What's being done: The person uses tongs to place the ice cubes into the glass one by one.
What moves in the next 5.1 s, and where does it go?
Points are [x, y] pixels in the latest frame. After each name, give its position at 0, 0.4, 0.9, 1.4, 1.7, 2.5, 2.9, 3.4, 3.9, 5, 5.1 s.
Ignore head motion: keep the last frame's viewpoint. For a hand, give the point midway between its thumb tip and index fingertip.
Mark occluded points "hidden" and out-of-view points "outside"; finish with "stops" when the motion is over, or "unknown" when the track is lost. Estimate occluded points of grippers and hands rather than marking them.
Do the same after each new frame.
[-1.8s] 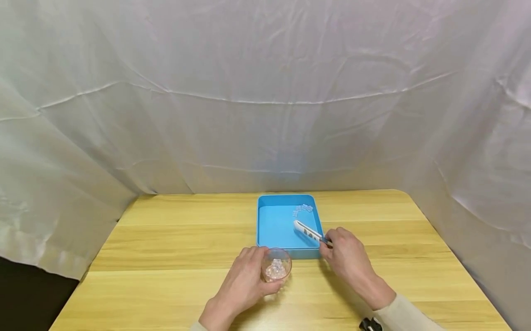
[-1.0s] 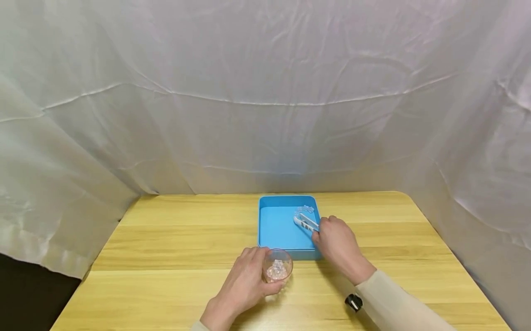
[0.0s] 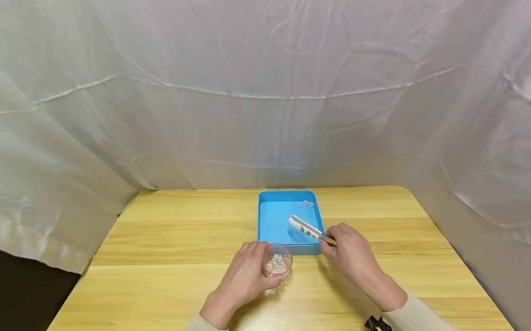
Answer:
white-tipped metal tongs: [315, 234] [312, 255] [307, 268] [308, 268] [308, 268] [307, 267] [314, 255] [318, 236] [320, 220] [314, 213] [314, 213]
clear ice cube: [291, 220] [281, 238] [275, 252] [276, 254] hidden hidden hidden hidden hidden hidden hidden
right hand: [325, 240] [324, 264] [321, 279] [322, 279] [321, 279] [321, 277] [328, 265] [329, 243] [332, 229] [321, 218] [321, 219]

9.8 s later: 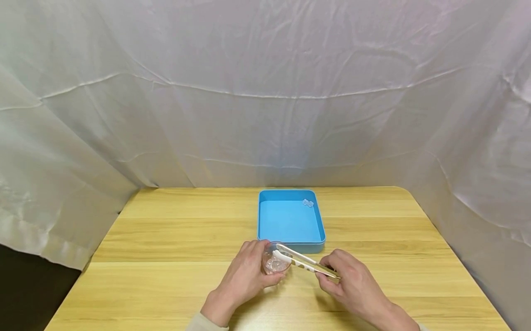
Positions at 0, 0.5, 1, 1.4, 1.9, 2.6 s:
white-tipped metal tongs: [307, 263] [308, 262] [314, 244] [318, 227] [322, 224] [320, 218]
right hand: [321, 272] [321, 270] [327, 254] [330, 237] [333, 233] [330, 227]

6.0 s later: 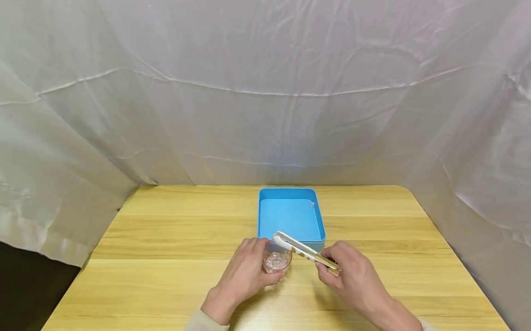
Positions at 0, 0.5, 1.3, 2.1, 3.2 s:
white-tipped metal tongs: [308, 253] [306, 260] [312, 247] [320, 213] [321, 218]
clear ice cube: [277, 235] [274, 246] hidden hidden hidden
right hand: [322, 262] [320, 270] [325, 255] [329, 222] [329, 227]

